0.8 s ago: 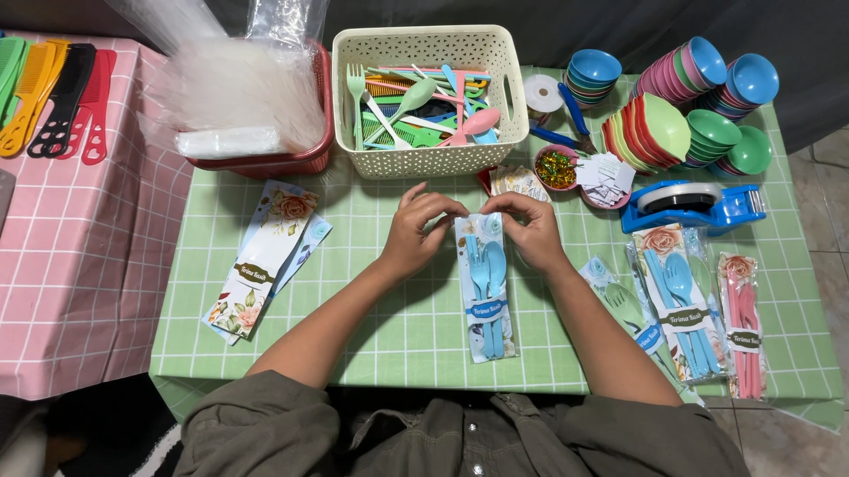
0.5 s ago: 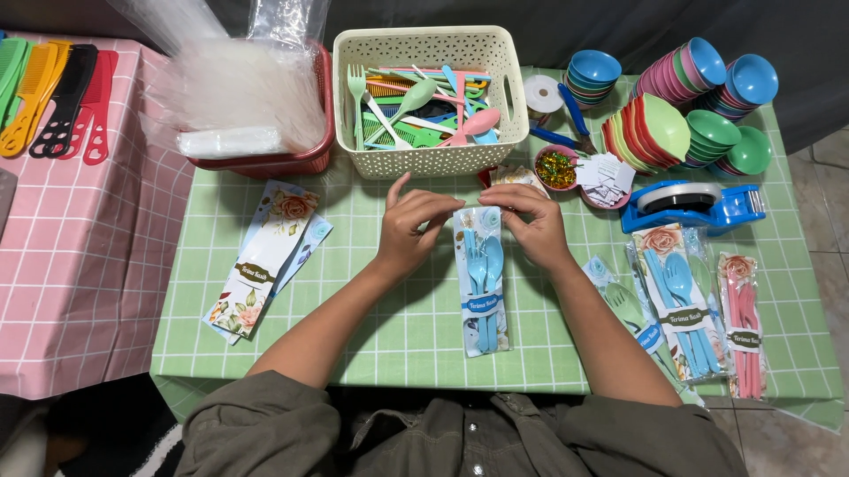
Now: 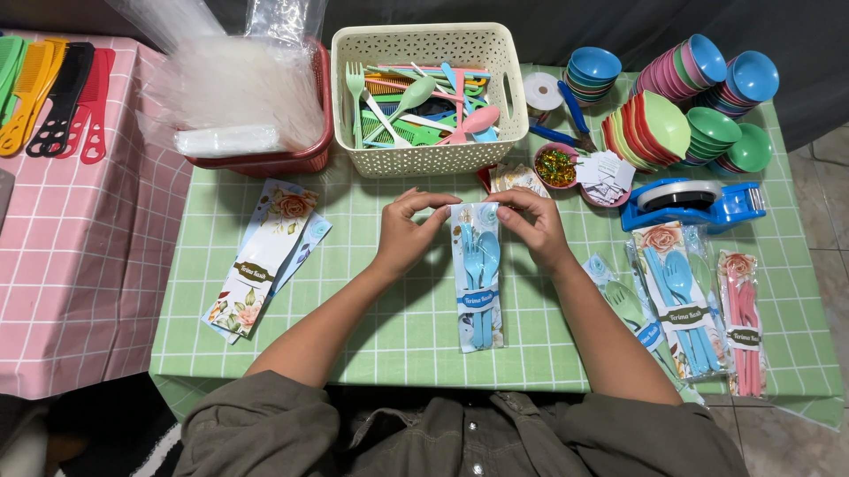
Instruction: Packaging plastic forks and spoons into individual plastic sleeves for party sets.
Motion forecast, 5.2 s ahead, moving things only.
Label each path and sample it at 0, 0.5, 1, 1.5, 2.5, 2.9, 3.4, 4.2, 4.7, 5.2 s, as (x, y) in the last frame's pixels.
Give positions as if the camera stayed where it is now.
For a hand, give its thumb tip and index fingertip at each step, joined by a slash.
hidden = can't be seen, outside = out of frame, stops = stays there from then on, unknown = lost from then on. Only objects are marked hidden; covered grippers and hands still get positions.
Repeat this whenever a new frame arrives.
blue cutlery set in plastic sleeve with blue floral card: (478, 277) (478, 275) (478, 272) (485, 259) (458, 255) (463, 259) stops
left hand: (452, 209)/(458, 200) (452, 205)/(460, 198) (451, 203)/(460, 205) (479, 233)/(476, 205) (436, 204)/(447, 190) (442, 207)/(457, 191) (452, 228)/(479, 209) (442, 214)/(463, 193) stops
right hand: (492, 209)/(482, 202) (490, 207)/(491, 205) (492, 203)/(500, 210) (504, 191)/(512, 200) (459, 240)/(453, 234) (492, 204)/(493, 185) (484, 211)/(494, 183) (540, 151)/(541, 147) (539, 136)/(538, 137) (481, 206)/(477, 203)

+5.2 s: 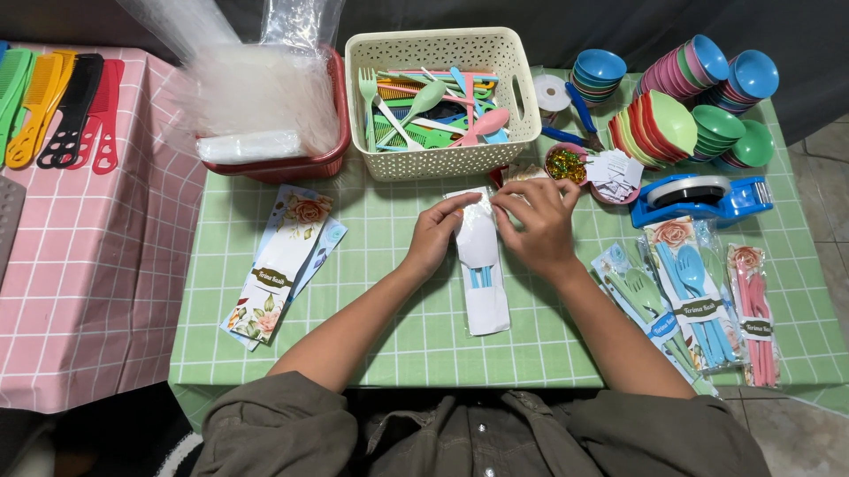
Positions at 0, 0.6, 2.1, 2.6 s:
blue cutlery set in plastic sleeve with blue floral card: (479, 261) (478, 262) (486, 248) (619, 270)
left hand: (459, 215)/(480, 192) (460, 217)/(480, 195) (472, 214)/(451, 170) (469, 217)/(459, 182)
right hand: (497, 204)/(493, 202) (485, 221)/(479, 219) (498, 250)/(496, 213) (643, 279)/(637, 236)

